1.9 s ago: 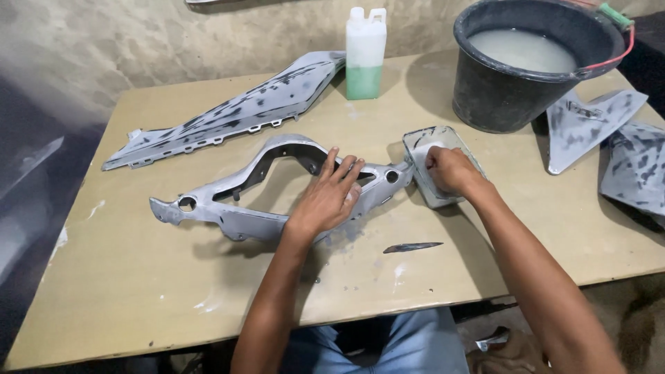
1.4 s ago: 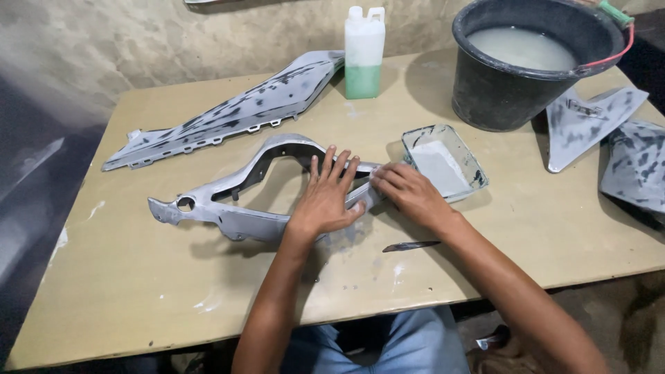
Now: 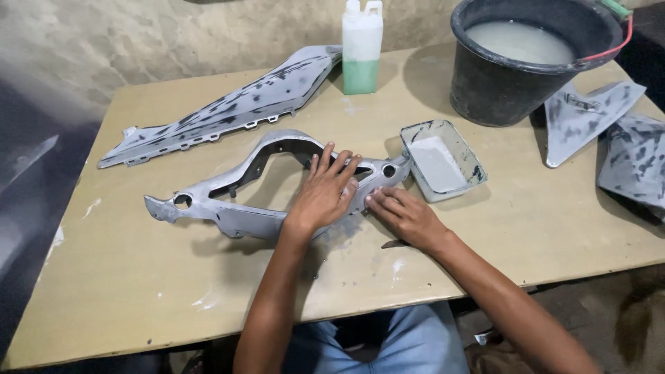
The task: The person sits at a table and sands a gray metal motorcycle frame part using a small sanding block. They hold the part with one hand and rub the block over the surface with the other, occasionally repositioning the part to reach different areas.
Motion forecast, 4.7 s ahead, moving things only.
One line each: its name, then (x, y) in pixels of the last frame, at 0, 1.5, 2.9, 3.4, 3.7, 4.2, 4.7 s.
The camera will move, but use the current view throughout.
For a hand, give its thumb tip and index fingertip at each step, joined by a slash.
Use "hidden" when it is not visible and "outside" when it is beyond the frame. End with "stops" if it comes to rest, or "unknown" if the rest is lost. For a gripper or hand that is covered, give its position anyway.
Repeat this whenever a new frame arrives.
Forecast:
small sanding pad: (370, 195) (376, 181) (374, 179) (366, 196) (368, 196) (374, 184) (367, 193)
right hand: (376, 208)/(367, 199) (379, 196)/(372, 184) (378, 197)/(370, 183) (369, 232)/(361, 203) (373, 213)/(366, 202) (378, 204)/(371, 186) (374, 210)/(363, 199)

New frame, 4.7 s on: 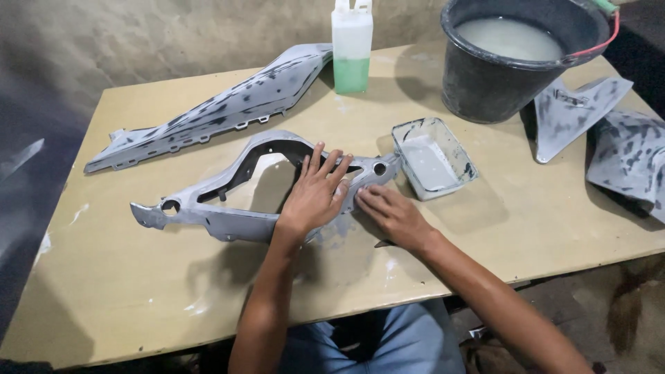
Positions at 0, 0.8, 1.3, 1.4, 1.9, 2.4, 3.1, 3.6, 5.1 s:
right hand: (367, 209)/(356, 199) (363, 207)/(353, 196) (364, 200)/(355, 188) (363, 213)/(353, 201) (367, 197)/(360, 184) (360, 217)/(352, 209) (361, 216)/(353, 203) (365, 198)/(358, 184) (365, 211)/(354, 200)

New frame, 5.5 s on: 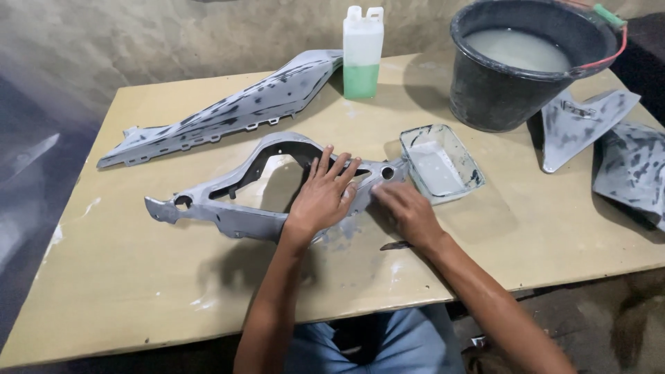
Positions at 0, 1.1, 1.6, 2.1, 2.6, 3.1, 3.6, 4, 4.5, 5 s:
small sanding pad: (376, 188) (370, 182) (363, 201) (365, 188) (365, 190) (363, 202) (370, 187) (377, 180) (373, 181) (427, 164)
left hand: (353, 184)/(359, 158) (353, 183)/(359, 156) (352, 184)/(358, 157) (353, 184)/(359, 158) (352, 183)/(359, 158) (351, 185)/(357, 158) (351, 194)/(357, 167) (351, 207)/(356, 172) (348, 215)/(346, 179) (345, 205)/(338, 168)
right hand: (380, 202)/(371, 190) (379, 200)/(366, 187) (368, 223)/(358, 211) (371, 206)/(363, 197) (374, 208)/(363, 198) (367, 218)/(360, 212) (374, 202)/(366, 191) (380, 202)/(372, 182) (383, 198)/(368, 181) (424, 162)/(417, 149)

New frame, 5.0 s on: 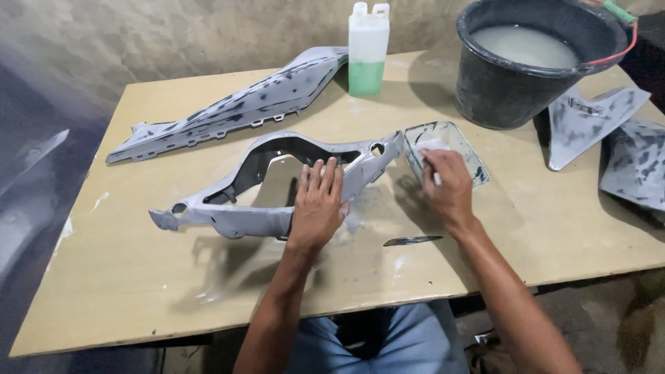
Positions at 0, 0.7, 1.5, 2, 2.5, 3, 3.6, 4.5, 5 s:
gray motorcycle handlebar cover: (283, 187) (279, 179) (303, 178) (298, 178) (286, 183) (273, 174) (304, 177) (322, 168) (312, 170)
small sanding pad: (429, 164) (428, 154) (385, 158) (396, 157) (406, 166) (373, 206) (379, 174) (435, 164) (438, 165)
left hand: (347, 204)/(340, 168) (341, 190)/(341, 161) (347, 212)/(334, 174) (346, 221)/(326, 191) (350, 214)/(338, 176) (362, 209)/(317, 177) (307, 267)/(305, 201) (350, 213)/(321, 179) (346, 211)/(332, 175)
right hand: (427, 163)/(420, 149) (428, 154)/(420, 145) (390, 166)/(382, 157) (396, 172)/(393, 157) (398, 171)/(401, 159) (375, 210)/(376, 213) (371, 183)/(376, 153) (433, 172)/(436, 169) (440, 172)/(435, 169)

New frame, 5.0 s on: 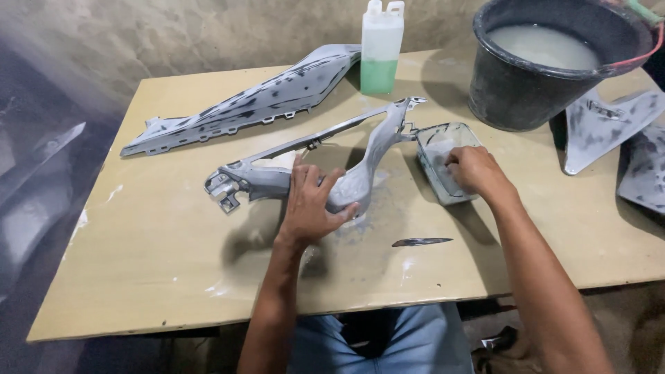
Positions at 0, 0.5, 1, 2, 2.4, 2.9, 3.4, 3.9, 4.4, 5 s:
gray motorcycle handlebar cover: (324, 166) (315, 173) (316, 171) (322, 180) (318, 180) (317, 179) stops
small sanding pad: (450, 164) (449, 159) (446, 150) (386, 158) (380, 159) (366, 173) (381, 158) (373, 165) (371, 171) (371, 173)
left hand: (357, 207)/(343, 172) (347, 203)/(330, 181) (356, 199)/(344, 180) (362, 211)/(345, 176) (356, 207)/(349, 177) (359, 212)/(347, 177) (353, 209)/(346, 182) (355, 207)/(349, 183) (354, 209)/(339, 191) (356, 210)/(342, 188)
right hand: (452, 171)/(447, 168) (448, 164)/(445, 157) (444, 153)/(437, 143) (390, 179)/(378, 157) (386, 176)/(371, 158) (375, 191)/(358, 175) (381, 186)/(374, 157) (376, 184)/(365, 168) (370, 197)/(362, 169) (377, 195)/(362, 174)

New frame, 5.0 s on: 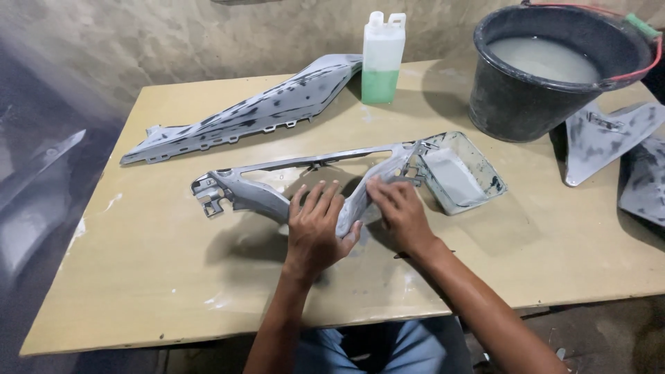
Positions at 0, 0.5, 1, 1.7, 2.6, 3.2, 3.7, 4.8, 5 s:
small sanding pad: (372, 184) (376, 181) (381, 173) (376, 175) (371, 181) (378, 171) (368, 185) (369, 184) (396, 159)
right hand: (378, 206)/(364, 185) (382, 203)/(367, 180) (386, 199)/(373, 173) (385, 214)/(370, 177) (380, 221)/(366, 183) (385, 213)/(371, 174) (377, 228)/(359, 190) (374, 228)/(360, 188) (397, 198)/(388, 161)

